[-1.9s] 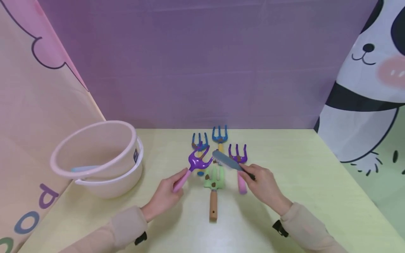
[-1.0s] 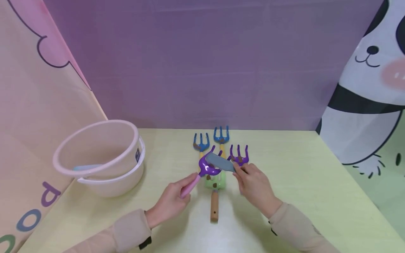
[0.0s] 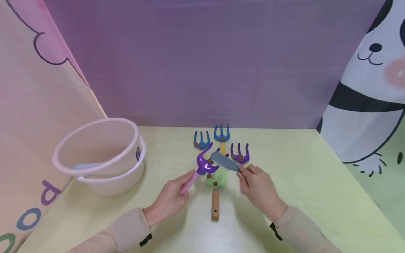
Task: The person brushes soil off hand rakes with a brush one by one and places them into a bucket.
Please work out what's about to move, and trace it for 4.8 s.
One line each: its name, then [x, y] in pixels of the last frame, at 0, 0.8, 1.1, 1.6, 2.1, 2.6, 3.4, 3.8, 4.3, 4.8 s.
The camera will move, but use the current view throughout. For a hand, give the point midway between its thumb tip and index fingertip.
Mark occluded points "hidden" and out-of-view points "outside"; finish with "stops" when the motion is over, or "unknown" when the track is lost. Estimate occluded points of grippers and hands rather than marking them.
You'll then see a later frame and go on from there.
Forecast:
purple hand rake with pink handle: [197, 174] [199, 174] [199, 173] [199, 173] [191, 163] [189, 156] [189, 161] [196, 157] [199, 156] [200, 157]
gray-blue cleaning brush: [232, 165] [224, 172] [225, 168] [226, 166] [232, 160] [237, 159] [230, 160] [218, 157] [224, 155] [222, 153]
left hand: [192, 182] [194, 182] [195, 180] [193, 180] [188, 171] [184, 164] [181, 167] [189, 164] [192, 162] [194, 163]
right hand: [239, 170] [231, 176] [232, 172] [233, 170] [239, 166] [245, 166] [236, 165] [224, 162] [228, 160] [228, 158]

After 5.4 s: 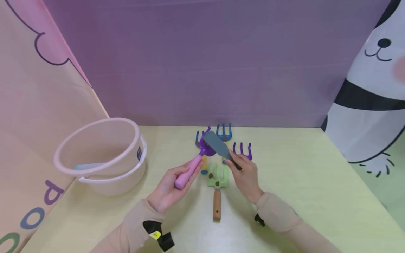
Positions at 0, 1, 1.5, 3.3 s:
purple hand rake with pink handle: [201, 155] [188, 154] [182, 152] [89, 135]
gray-blue cleaning brush: [223, 150] [235, 153] [247, 155] [254, 160]
left hand: [194, 162] [182, 162] [178, 161] [82, 137]
right hand: [228, 157] [239, 158] [251, 161] [260, 167]

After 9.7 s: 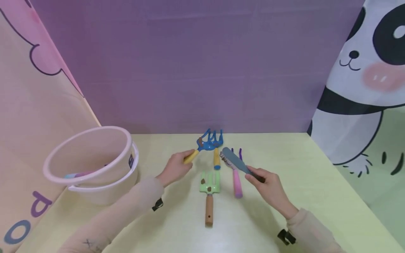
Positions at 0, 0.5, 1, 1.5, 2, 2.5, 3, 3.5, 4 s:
gray-blue cleaning brush: [243, 166] [240, 166] [230, 164] [227, 164] [226, 166] stops
blue hand rake with yellow handle: [197, 151] [200, 171] [202, 175] [202, 176] [201, 173] stops
left hand: [194, 157] [195, 177] [197, 181] [197, 181] [196, 180] stops
right hand: [247, 172] [243, 171] [236, 170] [233, 168] stops

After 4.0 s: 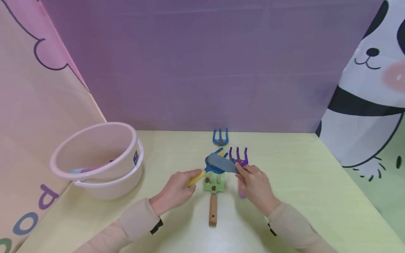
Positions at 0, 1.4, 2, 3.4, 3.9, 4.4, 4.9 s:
gray-blue cleaning brush: [230, 167] [230, 166] [238, 161] [223, 157] [221, 155] stops
blue hand rake with yellow handle: [204, 172] [202, 172] [190, 157] [199, 159] stops
left hand: [199, 178] [197, 178] [187, 163] [192, 164] [196, 163] [193, 164] [191, 164]
right hand: [237, 170] [237, 171] [243, 168] [229, 163] [226, 161] stops

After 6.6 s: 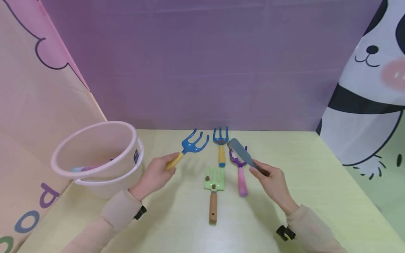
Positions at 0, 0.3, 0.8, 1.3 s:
blue hand rake with yellow handle: [182, 155] [183, 160] [140, 138] [76, 128]
left hand: [179, 161] [179, 165] [131, 147] [69, 129]

